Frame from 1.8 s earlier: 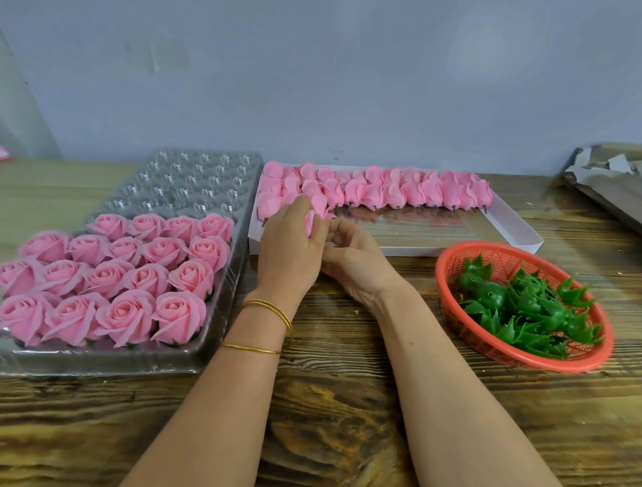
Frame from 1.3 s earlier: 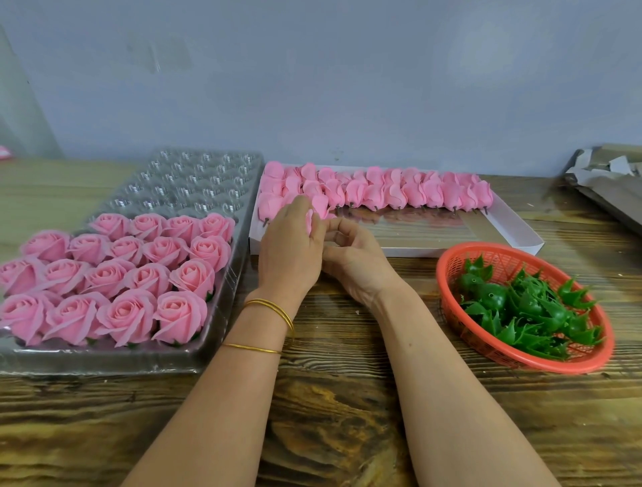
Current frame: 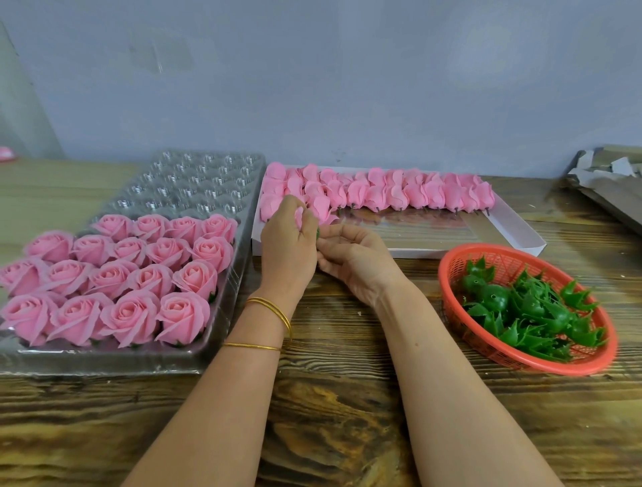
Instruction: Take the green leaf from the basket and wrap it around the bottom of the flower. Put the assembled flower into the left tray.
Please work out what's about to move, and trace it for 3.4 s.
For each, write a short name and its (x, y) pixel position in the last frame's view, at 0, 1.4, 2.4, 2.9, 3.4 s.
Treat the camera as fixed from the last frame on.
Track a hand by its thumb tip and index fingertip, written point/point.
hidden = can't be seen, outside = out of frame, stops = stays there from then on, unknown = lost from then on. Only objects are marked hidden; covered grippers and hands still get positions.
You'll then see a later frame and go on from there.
pink rose with green base: (301, 218) hidden (87, 207) (90, 213) (90, 213)

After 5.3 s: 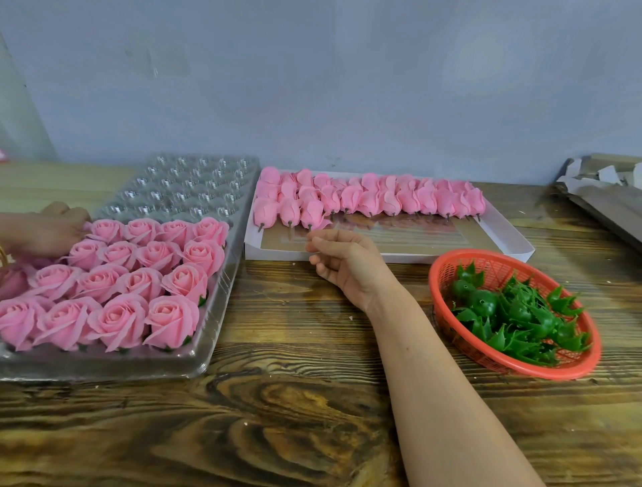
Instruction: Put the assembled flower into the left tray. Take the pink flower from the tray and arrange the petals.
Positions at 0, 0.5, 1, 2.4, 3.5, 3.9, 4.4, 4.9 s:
pink rose with green base: hidden (83, 223) (64, 227) stops
pink rose bud: (312, 213) (312, 213) (312, 213) (312, 213) (311, 206) (312, 206) (319, 215) (313, 188)
right hand: (309, 243)/(306, 238) (309, 243)/(306, 237) (309, 242)/(306, 237) (324, 223)/(324, 219) (307, 214)/(320, 215) (304, 213)/(321, 214) (310, 211)/(328, 216) (316, 200)/(318, 210)

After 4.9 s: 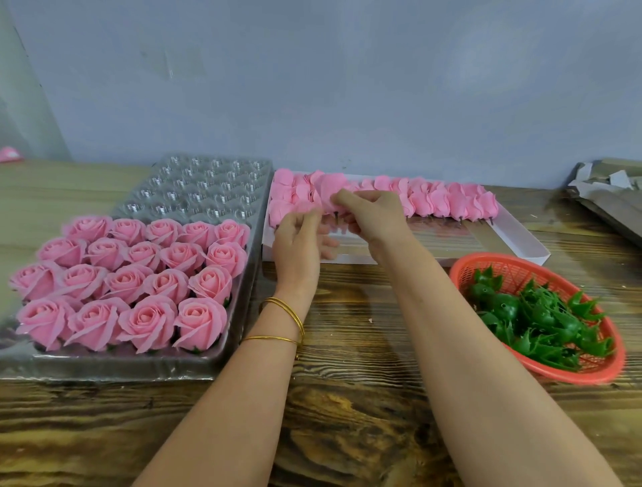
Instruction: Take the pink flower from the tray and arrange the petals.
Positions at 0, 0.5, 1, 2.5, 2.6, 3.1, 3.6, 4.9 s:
pink rose bud: (332, 191) (329, 214) (330, 230) (325, 228) (324, 228) (327, 229) (324, 229) (336, 235)
left hand: (316, 210)/(323, 219) (355, 222)/(356, 226) (367, 237)/(366, 230) (356, 223)/(354, 222) (353, 225)/(352, 222) (359, 229)/(363, 231) (353, 223)/(350, 224) (353, 232)/(357, 225)
right hand: (334, 203)/(336, 212) (333, 232)/(332, 238) (333, 250)/(331, 246) (322, 270)/(328, 225) (319, 265)/(330, 223) (328, 264)/(337, 224) (323, 260)/(338, 223) (334, 247)/(332, 230)

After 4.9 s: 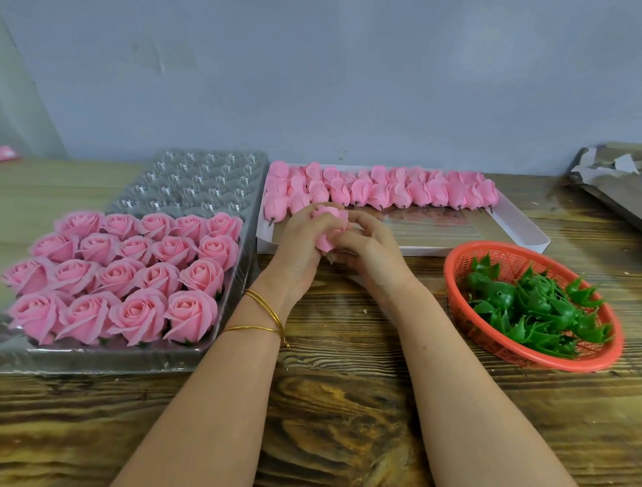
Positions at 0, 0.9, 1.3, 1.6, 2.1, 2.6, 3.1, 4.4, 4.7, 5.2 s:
pink rose bud: (329, 226) (328, 222) (319, 219) (315, 218) (315, 220) (326, 228) (316, 224) (308, 223) (308, 221) (319, 225)
left hand: (345, 222)/(350, 215) (341, 220)/(343, 216) (342, 215)/(338, 210) (341, 214)/(339, 219) (344, 211)/(341, 212) (353, 223)/(346, 218) (343, 213)/(343, 216) (326, 201)/(327, 204) (338, 205)/(330, 206) (343, 221)/(336, 208)
right hand: (328, 238)/(325, 221) (318, 248)/(328, 220) (317, 245)/(330, 214) (318, 250)/(324, 217) (333, 243)/(325, 217) (331, 209)/(331, 214) (338, 211)/(333, 218) (305, 254)/(325, 209) (308, 252)/(325, 209) (333, 221)/(331, 210)

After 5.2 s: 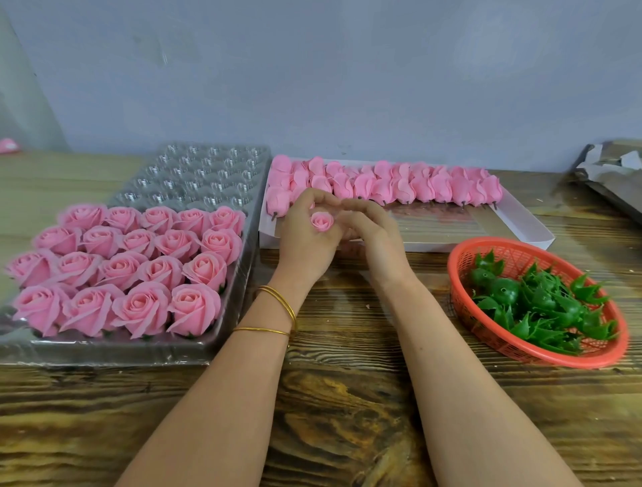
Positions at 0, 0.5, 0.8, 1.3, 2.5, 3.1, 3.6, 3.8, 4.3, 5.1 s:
pink rose bud: (322, 220) (325, 229) (325, 230) (326, 232) (317, 219) (313, 217) (304, 216) (305, 216) (320, 244) hidden
left hand: (347, 216)/(340, 203) (356, 223)/(348, 211) (357, 220)/(351, 215) (354, 220)/(351, 219) (352, 202)/(338, 202) (345, 197)/(332, 198) (326, 191)/(325, 200) (328, 188)/(325, 198) (324, 188)/(322, 202) (339, 199)/(328, 203)
right hand: (337, 215)/(334, 205) (325, 221)/(328, 215) (325, 223)/(326, 219) (322, 223)/(327, 222) (314, 255)/(318, 217) (311, 257)/(322, 215) (309, 262)/(314, 217) (307, 259)/(318, 213) (310, 258)/(315, 217) (332, 241)/(321, 216)

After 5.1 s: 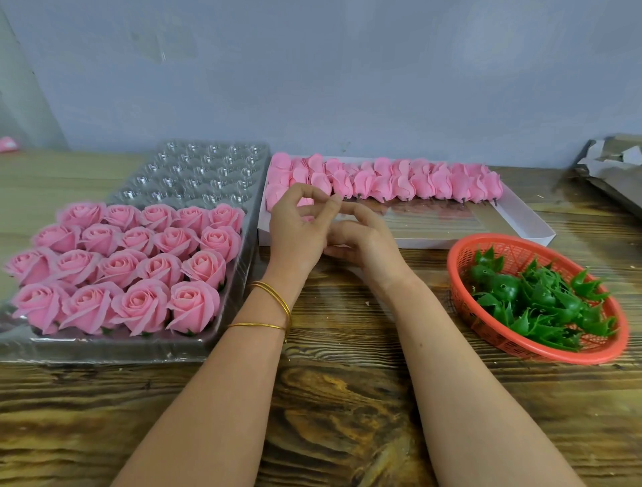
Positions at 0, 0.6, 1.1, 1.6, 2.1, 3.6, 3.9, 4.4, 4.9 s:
pink rose bud: hidden hidden (319, 244) (309, 241) (311, 240) (327, 214) (330, 219) (328, 224) (320, 214)
left hand: (338, 196)/(327, 199) (347, 220)/(350, 214) (320, 200)/(316, 196) (312, 194)/(305, 193) (320, 182)/(310, 188) (355, 211)/(346, 212) (357, 215)/(360, 201) (356, 219)/(366, 206) (351, 204)/(343, 217)
right hand: (331, 238)/(320, 213) (324, 230)/(320, 231) (316, 232)/(304, 227) (309, 240)/(303, 230) (307, 243)/(304, 233) (341, 199)/(333, 200) (332, 207)/(325, 206) (325, 219)/(322, 212) (343, 231)/(330, 216)

